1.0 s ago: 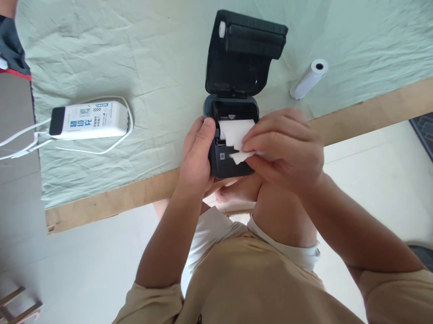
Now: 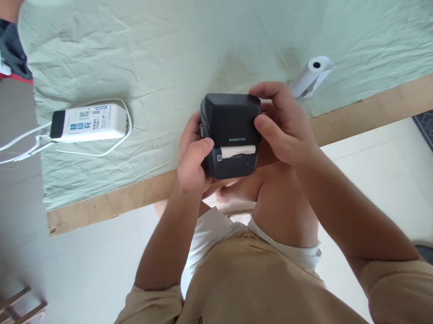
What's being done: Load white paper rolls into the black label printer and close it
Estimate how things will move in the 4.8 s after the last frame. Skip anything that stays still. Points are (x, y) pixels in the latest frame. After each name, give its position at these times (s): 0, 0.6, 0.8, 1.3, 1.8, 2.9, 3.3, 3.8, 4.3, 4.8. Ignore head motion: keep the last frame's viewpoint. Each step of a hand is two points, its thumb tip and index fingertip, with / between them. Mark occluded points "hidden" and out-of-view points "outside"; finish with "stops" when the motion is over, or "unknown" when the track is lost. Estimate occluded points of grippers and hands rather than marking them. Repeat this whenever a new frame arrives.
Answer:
white paper roll with wide black core: (236, 143) (238, 149) (238, 150) hidden hidden hidden hidden (234, 131) (321, 41) (279, 91)
left hand: (211, 130)/(218, 114) (220, 114)/(222, 117) (221, 116)/(223, 117) (221, 114)/(223, 120) (221, 116)/(222, 120) (197, 112)/(213, 114) (199, 114)/(209, 112) (212, 124)/(214, 112) (209, 125)/(213, 114) (214, 117)/(215, 116)
right hand: (253, 122)/(243, 95) (240, 134)/(239, 96) (242, 135)/(240, 99) (243, 136)/(239, 102) (244, 135)/(238, 103) (238, 136)/(236, 100) (243, 139)/(244, 93) (240, 121)/(233, 119) (281, 69)/(276, 36) (257, 101)/(267, 87)

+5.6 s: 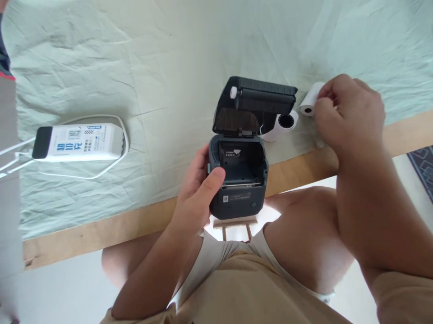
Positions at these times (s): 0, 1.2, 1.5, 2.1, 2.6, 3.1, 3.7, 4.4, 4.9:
white paper roll with narrow core: (313, 99) (307, 115) (347, 99) (361, 94) (246, 158) (248, 158) (245, 164) (239, 170) hidden
left hand: (220, 162)/(222, 146) (219, 165)/(223, 147) (219, 165)/(223, 145) (219, 164)/(223, 147) (219, 164)/(222, 147) (219, 165)/(223, 147) (220, 165)/(225, 148) (245, 188)/(213, 132) (244, 191)/(212, 134)
right hand: (311, 103)/(313, 102) (297, 129)/(302, 106) (319, 102)/(341, 88) (358, 85)/(359, 63) (245, 159)/(251, 171) (240, 162)/(248, 164) (256, 160)/(247, 172) (247, 199)/(251, 200) unknown

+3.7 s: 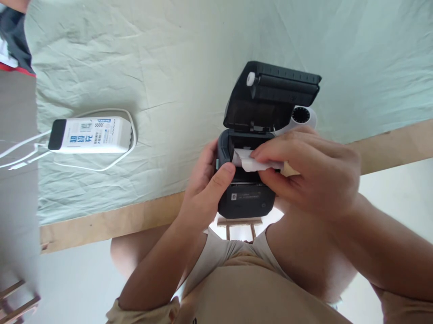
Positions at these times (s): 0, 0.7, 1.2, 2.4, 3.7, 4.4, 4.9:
black label printer: (247, 171) (245, 170) (248, 168) (242, 162) (246, 165) stops
white paper roll with wide black core: (297, 121) (297, 121) (297, 121) (297, 121) (297, 121) (297, 121) (316, 126)
white paper roll with narrow core: (255, 159) (249, 167) hidden hidden (408, 64) (337, 105) (343, 96)
left hand: (228, 159)/(234, 143) (254, 184)/(222, 126) (253, 188)/(220, 127) (208, 140)/(226, 140) (229, 147)/(228, 141) stops
right hand: (268, 155)/(257, 167) (256, 196)/(260, 198) unknown

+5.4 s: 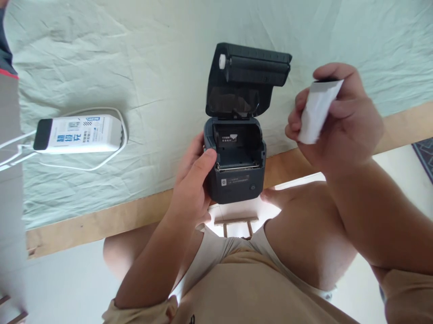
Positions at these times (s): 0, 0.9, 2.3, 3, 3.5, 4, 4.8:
white paper roll with wide black core: (318, 110) hidden (235, 138) (233, 157) (237, 156) (233, 152) (238, 157)
left hand: (217, 140)/(221, 135) (215, 139)/(220, 134) (225, 149)/(219, 135) (228, 153)/(219, 133) (242, 165)/(209, 123) (235, 159)/(208, 124) (243, 170)/(210, 125)

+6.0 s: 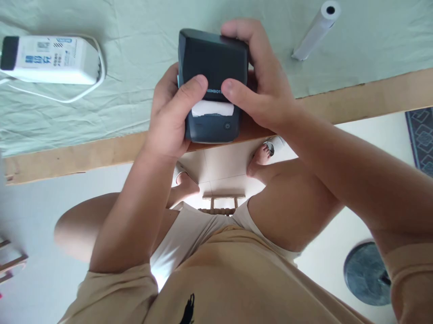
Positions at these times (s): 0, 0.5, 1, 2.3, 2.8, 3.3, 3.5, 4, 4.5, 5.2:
black label printer: (212, 86) (215, 87) (211, 85) (211, 97) (213, 87) (210, 81) (208, 86) (204, 84) (209, 83) (207, 81)
white paper roll with wide black core: hidden hidden hidden hidden hidden hidden hidden hidden (204, 52) outside
left hand: (206, 76)/(208, 69) (221, 67)/(220, 76) (216, 82)/(212, 71) (207, 59)/(207, 87) (207, 70)/(206, 77) (196, 60)/(201, 65) (175, 58)/(192, 70) (172, 59)/(188, 67) (193, 60)/(204, 65) (192, 58)/(200, 64)
right hand: (223, 94)/(220, 34) (229, 97)/(224, 32) (224, 88)/(218, 45) unknown

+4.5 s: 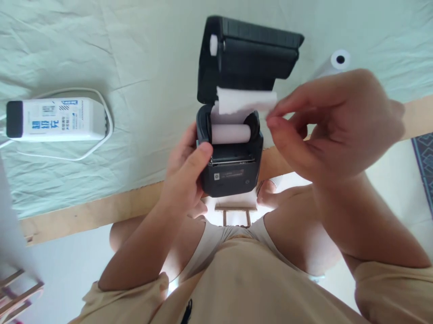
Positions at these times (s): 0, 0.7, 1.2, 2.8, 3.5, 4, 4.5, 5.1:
black label printer: (231, 147) (230, 148) (226, 149) (228, 149) (230, 149) (233, 150) (225, 149) (221, 144)
white paper roll with wide black core: (231, 133) (283, 96) (357, 44) hidden (283, 103) stops
white paper roll with narrow core: (334, 65) (334, 65) hidden (245, 130) (234, 149) hidden hidden hidden
left hand: (216, 131)/(224, 127) (216, 133)/(221, 129) (211, 136)/(218, 130) (216, 133)/(217, 128) (238, 167)/(199, 109) (240, 170)/(198, 112) (228, 141)/(216, 124) (184, 121)/(204, 128)

